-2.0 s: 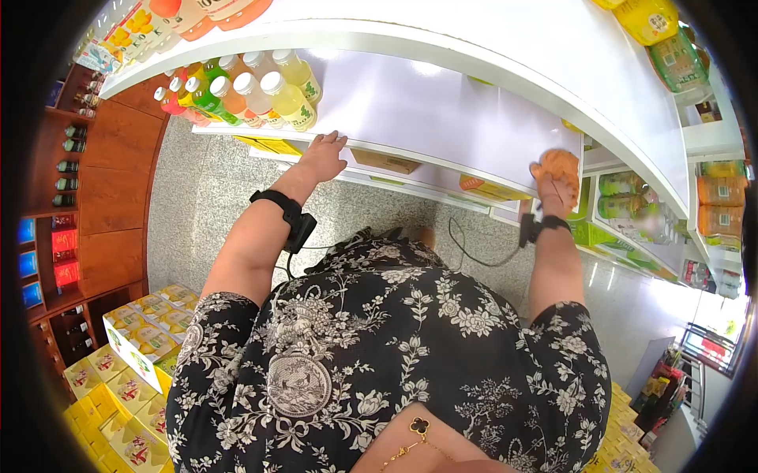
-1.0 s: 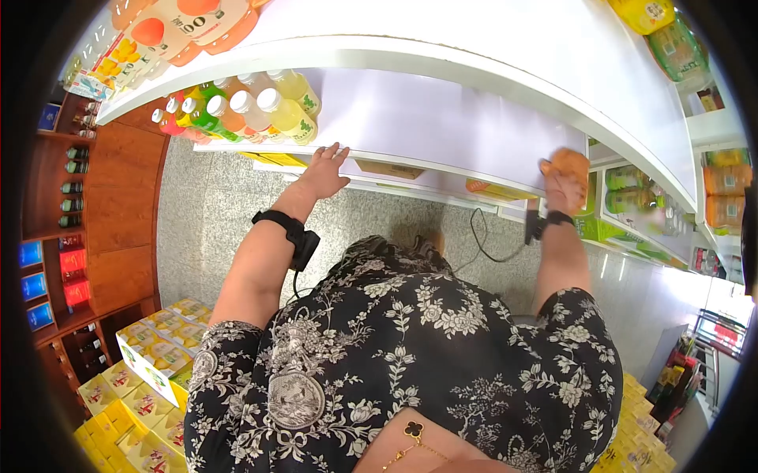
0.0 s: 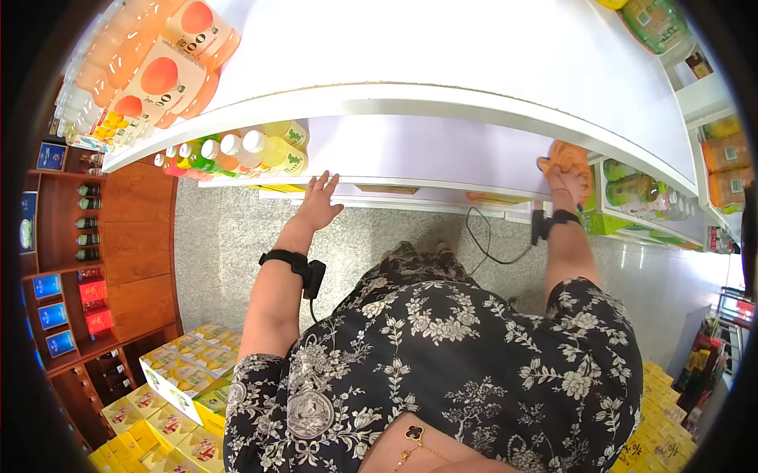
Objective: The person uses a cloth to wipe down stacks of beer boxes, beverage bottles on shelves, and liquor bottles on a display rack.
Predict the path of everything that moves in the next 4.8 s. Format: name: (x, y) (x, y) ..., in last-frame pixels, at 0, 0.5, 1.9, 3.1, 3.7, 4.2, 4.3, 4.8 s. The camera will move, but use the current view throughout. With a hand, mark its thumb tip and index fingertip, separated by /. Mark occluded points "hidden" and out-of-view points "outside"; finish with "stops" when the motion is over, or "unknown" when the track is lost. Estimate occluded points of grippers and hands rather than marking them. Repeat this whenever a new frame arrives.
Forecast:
orange cloth with blue trim: (566, 163) (398, 186) (303, 21) outside outside outside outside (398, 15)
right hand: (552, 165)/(571, 164) (414, 195)/(399, 179) (347, 48)/outside outside outside outside outside (462, 42)/(459, 4)

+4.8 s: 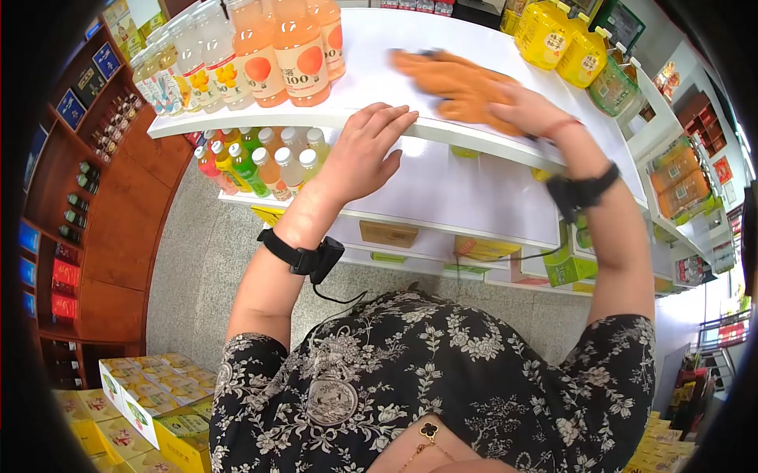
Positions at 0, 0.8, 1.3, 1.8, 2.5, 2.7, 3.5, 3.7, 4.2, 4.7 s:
orange cloth with blue trim: (459, 88) (491, 101) (548, 133) (426, 330) (304, 458) (290, 471) outside outside outside outside
left hand: (393, 151)/(416, 114) (414, 154)/(416, 123) (308, 374)/(284, 365) unknown
right hand: (495, 109)/(492, 87) (508, 127)/(510, 104) (579, 165)/(566, 144) unknown

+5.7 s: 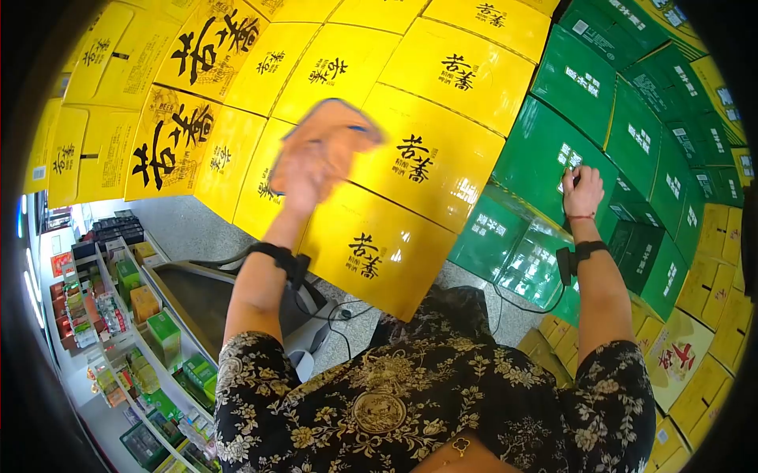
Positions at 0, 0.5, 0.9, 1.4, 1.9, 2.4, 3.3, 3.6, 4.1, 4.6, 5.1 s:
orange cloth with blue trim: (327, 144) (361, 72) (463, 64) (348, 69) (464, 158) (404, 170) (547, 95) (624, 118) (650, 143) (690, 207) (691, 237)
left hand: (322, 169)/(316, 148) (395, 83)/(380, 74) (459, 84)/(458, 72) (367, 87)/(362, 72) (444, 188)/(441, 164) (433, 166)/(405, 161) (555, 102)/(533, 83) (629, 130)/(623, 109) (646, 142)/(648, 124) (688, 232)/(691, 206) (685, 249)/(690, 228)
right hand: (568, 172)/(577, 175) (569, 171)/(578, 174) (571, 172)/(578, 174) (572, 173)/(579, 175) (572, 181)/(578, 182) (597, 201)/(596, 193) (664, 279)/(665, 279) (664, 279)/(667, 279) (665, 281)/(669, 281) (665, 283)/(669, 283) (667, 293)/(669, 294)

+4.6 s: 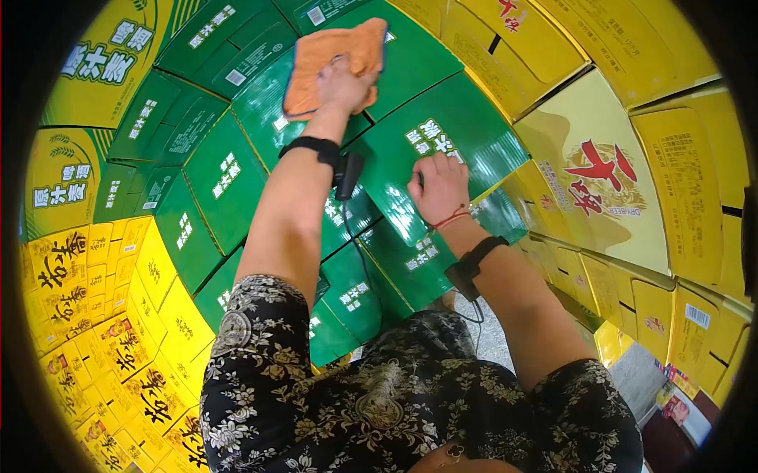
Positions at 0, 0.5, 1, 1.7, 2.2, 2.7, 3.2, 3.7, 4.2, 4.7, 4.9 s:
orange cloth with blue trim: (335, 65) (387, 68) (484, 161) (491, 278) (499, 216) (349, 305) (377, 289) (346, 310) (468, 244) (368, 316) (390, 326)
left hand: (376, 75)/(341, 56) (402, 89)/(375, 65) (486, 188)/(492, 159) (498, 300)/(486, 267) (308, 372)/(300, 362) (291, 395)/(287, 387) stops
right hand: (417, 179)/(420, 172) (429, 188)/(433, 184) (516, 253)/(513, 247) (504, 268)/(482, 263) (485, 226)/(491, 207) (346, 331)/(341, 321) (386, 301)/(380, 290) (347, 328)/(344, 320) (461, 263)/(467, 244) (383, 333)/(373, 327) (391, 340)/(390, 330)

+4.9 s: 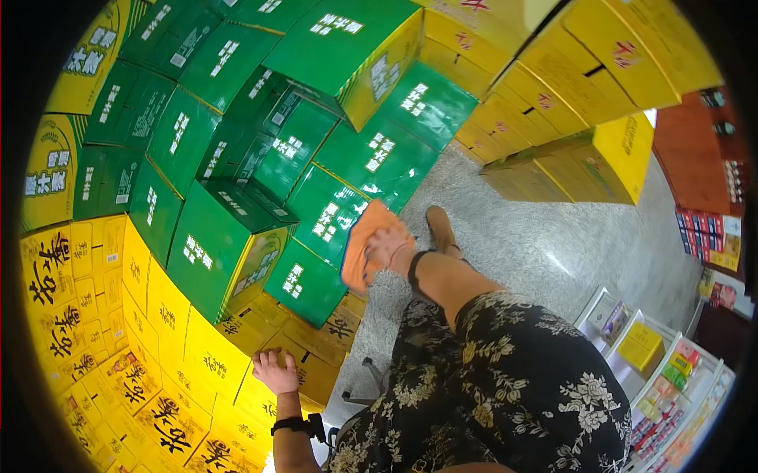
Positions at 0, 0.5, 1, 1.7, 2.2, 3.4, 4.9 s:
orange cloth with blue trim: (372, 241) (607, 219) (630, 154) (646, 133) (651, 104) (635, 85) (640, 28)
left hand: (285, 354)/(278, 351) (286, 356)/(276, 351) (494, 258)/(494, 228) (634, 167)/(632, 159) (637, 153)/(636, 150) (627, 127)/(626, 131) (629, 116)/(611, 127)
right hand: (379, 257)/(374, 247) (610, 226)/(609, 203) (616, 176)/(619, 150) (643, 170)/(635, 150) (654, 123)/(648, 108) (644, 112)/(634, 98) (642, 37)/(637, 27)

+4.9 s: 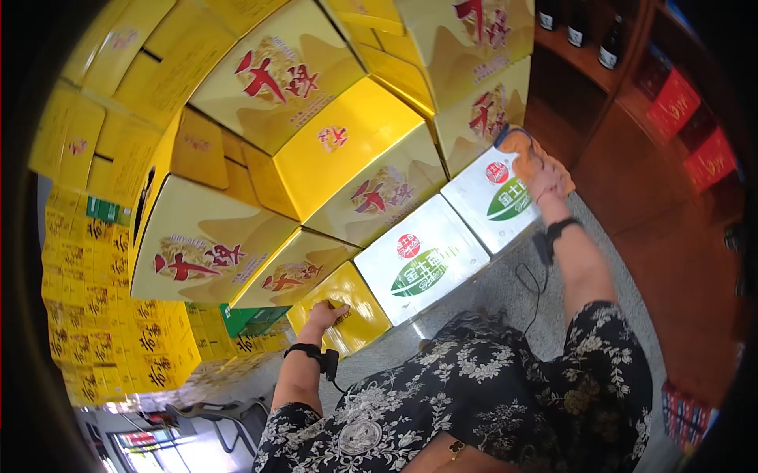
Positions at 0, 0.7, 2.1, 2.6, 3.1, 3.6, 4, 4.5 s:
orange cloth with blue trim: (533, 160) (377, 125) (314, 172) (245, 93) (130, 209) (146, 149) (115, 278) (238, 90)
left hand: (349, 307)/(332, 310) (348, 310)/(332, 307) (344, 319)/(334, 310) (343, 319)/(335, 312) (341, 318)/(336, 307) (338, 319)/(335, 308) (343, 317)/(336, 308) (345, 311)/(332, 306)
right hand: (527, 178)/(530, 160) (390, 122)/(376, 101) (323, 185)/(311, 162) (227, 79)/(236, 65) (132, 214)/(135, 197) (154, 153)/(149, 144) (124, 272)/(120, 270) (246, 64)/(232, 68)

